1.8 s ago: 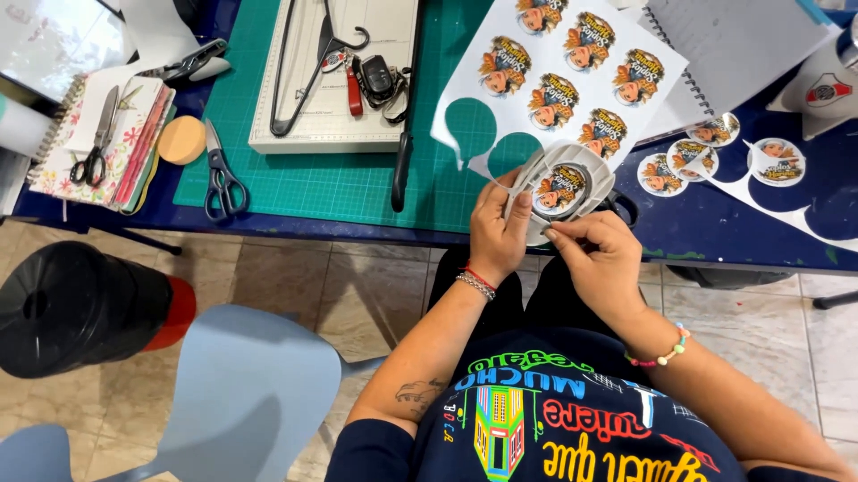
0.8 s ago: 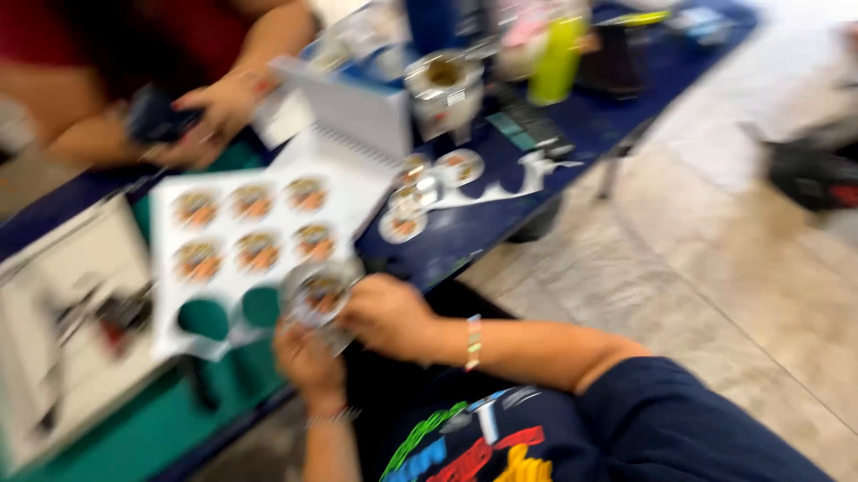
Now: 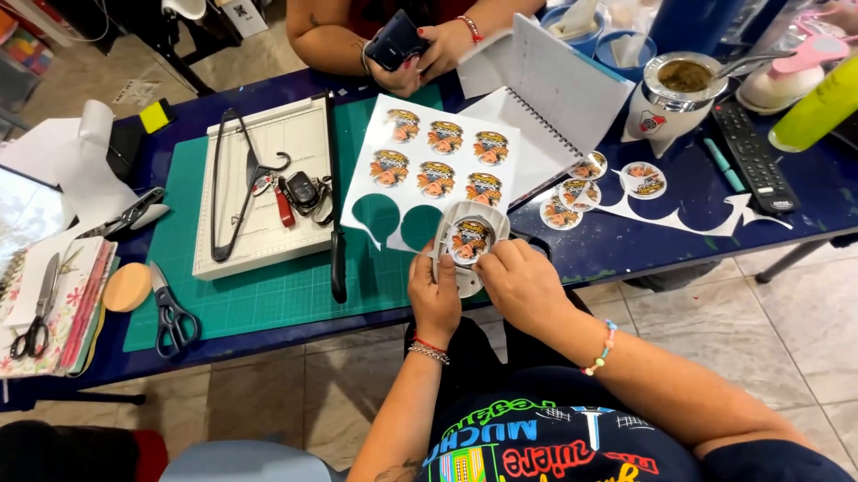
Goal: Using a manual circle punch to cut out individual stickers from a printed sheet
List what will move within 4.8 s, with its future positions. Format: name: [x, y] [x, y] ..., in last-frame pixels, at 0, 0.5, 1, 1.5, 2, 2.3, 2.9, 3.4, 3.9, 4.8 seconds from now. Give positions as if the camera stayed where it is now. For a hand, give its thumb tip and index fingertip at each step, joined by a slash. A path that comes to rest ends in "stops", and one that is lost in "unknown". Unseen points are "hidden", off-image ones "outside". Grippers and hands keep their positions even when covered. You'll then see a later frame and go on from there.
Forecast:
gray circle punch: [469, 244] [470, 240] [469, 239] [461, 244] [450, 245] [454, 244] [460, 237] [488, 259] [490, 267] [469, 275]
printed sticker sheet: [432, 171] [429, 175] [429, 180] [422, 193] [420, 188] [419, 183] [419, 184] [412, 212] [386, 237] [398, 243]
left hand: [449, 258]/[439, 240] [454, 258]/[437, 240] [455, 257]/[436, 241] [443, 265]/[431, 256] [439, 260]/[433, 260] [434, 265]/[437, 263] [441, 262]/[437, 239] [510, 295]/[477, 260] [521, 301]/[488, 270] [490, 293]/[461, 261]
right hand: [483, 263]/[488, 263] [480, 258]/[489, 258] [481, 257]/[488, 257] [536, 255]/[542, 254] [558, 249]/[562, 249] [574, 250]/[567, 249] [519, 242]/[496, 234] [560, 217]/[481, 228] [546, 210]/[473, 226] [512, 224]/[462, 254]

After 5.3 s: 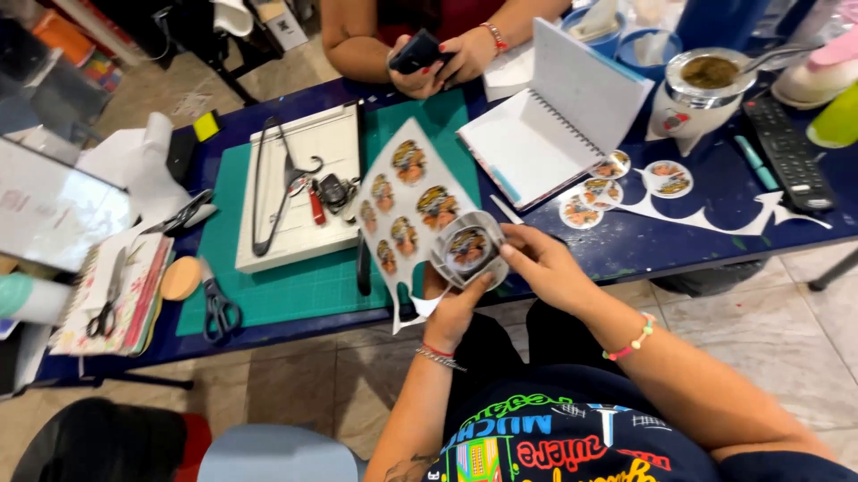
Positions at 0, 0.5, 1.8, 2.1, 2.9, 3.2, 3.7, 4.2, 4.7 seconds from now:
gray circle punch: [469, 250] [464, 252] [472, 240] [472, 241] [473, 242] [480, 240] [489, 239] stops
printed sticker sheet: [412, 214] [395, 214] [425, 192] [425, 192] [425, 192] [421, 203] [425, 209] stops
left hand: [494, 271]/[454, 237] [482, 277]/[460, 249] [491, 267]/[454, 234] [491, 267]/[454, 236] [493, 269]/[455, 234] [498, 269]/[464, 236] [510, 269]/[462, 233] [515, 264]/[468, 232] [511, 268]/[474, 237]
right hand: [499, 251]/[497, 229] [582, 247]/[582, 243] [601, 238]/[587, 223] [601, 236]/[590, 224] [597, 236]/[589, 225] [602, 227]/[598, 219] [529, 246]/[525, 241] [530, 258]/[530, 240] [530, 259]/[530, 238]

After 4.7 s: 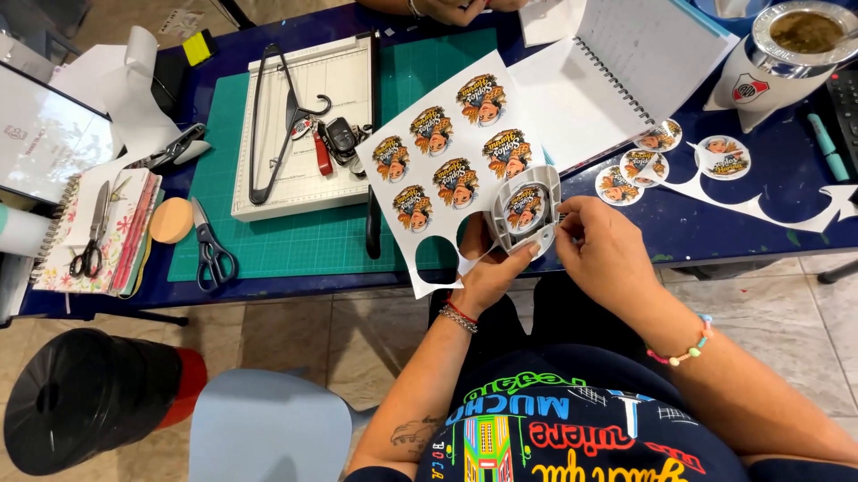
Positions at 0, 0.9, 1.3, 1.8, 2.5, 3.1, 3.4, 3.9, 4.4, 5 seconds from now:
right hand: [560, 234]/[564, 210] [563, 235]/[574, 213] [559, 231]/[576, 212] [550, 232]/[571, 220] [541, 233]/[559, 219] [546, 214]/[567, 199] stops

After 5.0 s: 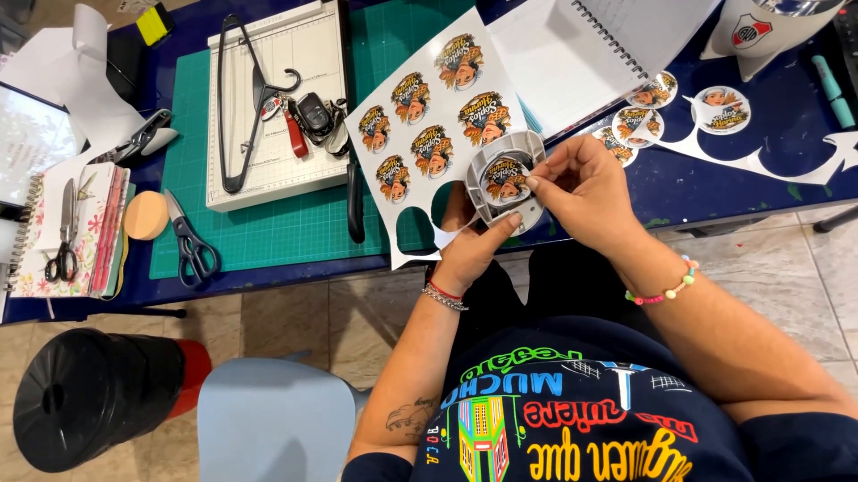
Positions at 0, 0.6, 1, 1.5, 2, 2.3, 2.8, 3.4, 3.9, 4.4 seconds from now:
printed sticker sheet: [430, 134] [442, 134] [434, 136] [440, 125] [443, 130] [445, 129] [443, 130] [450, 129] [439, 133] [437, 136]
left hand: [524, 215]/[480, 169] [537, 210]/[488, 170] [549, 197]/[498, 194] [514, 220]/[481, 178] [517, 217]/[485, 179] [519, 216]/[485, 176] [519, 218]/[487, 177] [514, 221]/[484, 177] [527, 218]/[474, 172] [530, 215]/[475, 169]
right hand: [529, 181]/[550, 164] [533, 176]/[553, 155] [533, 180]/[546, 163] [539, 196]/[544, 179] [537, 203]/[542, 186] [538, 201]/[548, 178] [532, 202]/[545, 182] [525, 204]/[544, 179] [526, 200]/[543, 178] [531, 204]/[548, 181]

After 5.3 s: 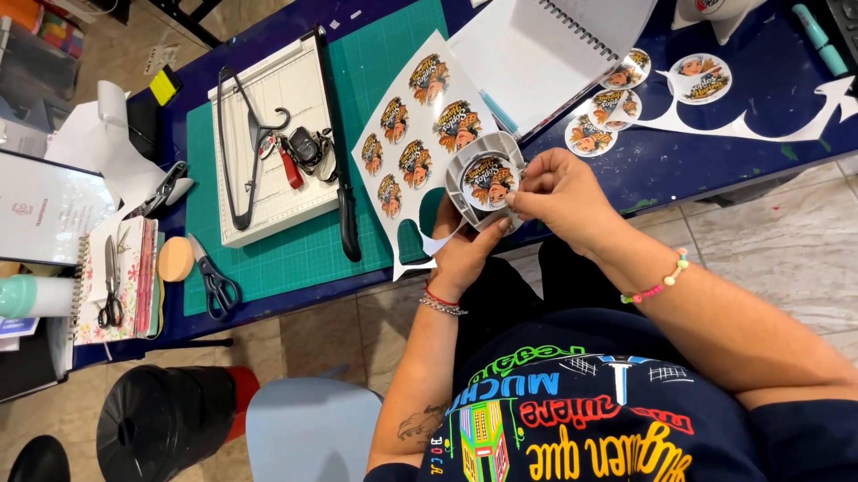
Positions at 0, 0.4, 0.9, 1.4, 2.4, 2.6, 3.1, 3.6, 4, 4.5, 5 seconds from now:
left hand: [512, 214]/[457, 178] [514, 218]/[464, 180] [512, 217]/[462, 179] [512, 217]/[469, 181] [502, 219]/[467, 188] [501, 220]/[468, 187] [504, 222]/[473, 186] [515, 217]/[470, 181] [514, 214]/[463, 179] [508, 216]/[458, 183] [513, 214]/[465, 179]

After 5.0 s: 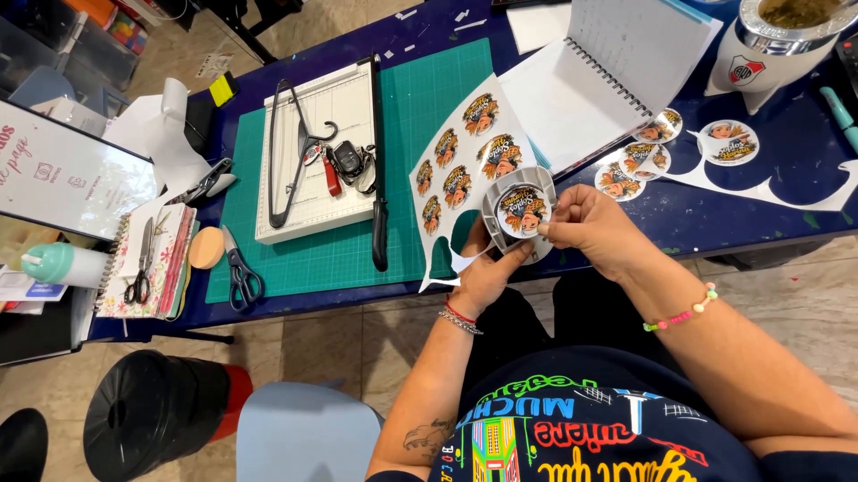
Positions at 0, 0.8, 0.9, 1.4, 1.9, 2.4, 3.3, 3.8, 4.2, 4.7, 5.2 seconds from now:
gray circle punch: [520, 212] [521, 210] [519, 211] [518, 212] [511, 218] [530, 230] [528, 226] [483, 227] [494, 235] [495, 238] [499, 242]
printed sticker sheet: [461, 169] [458, 165] [458, 168] [454, 170] [456, 168] [466, 179] [444, 194] [421, 189] [428, 193] [426, 197] [416, 204]
left hand: [540, 241]/[496, 204] [537, 243]/[495, 206] [537, 241]/[493, 204] [526, 242]/[505, 208] [518, 246]/[503, 213] [558, 262]/[520, 224] [566, 263]/[525, 227] [508, 252]/[460, 214] [515, 262]/[469, 221] [513, 256]/[468, 230] [514, 242]/[500, 238]
right hand: [541, 230]/[560, 209] [541, 228]/[561, 208] [540, 230]/[562, 210] [623, 207]/[632, 195] [642, 208]/[643, 193] [598, 181]/[528, 200] [570, 178]/[509, 187] [514, 217]/[508, 236] [536, 203]/[498, 216] [512, 240]/[520, 214] [515, 248]/[529, 232]

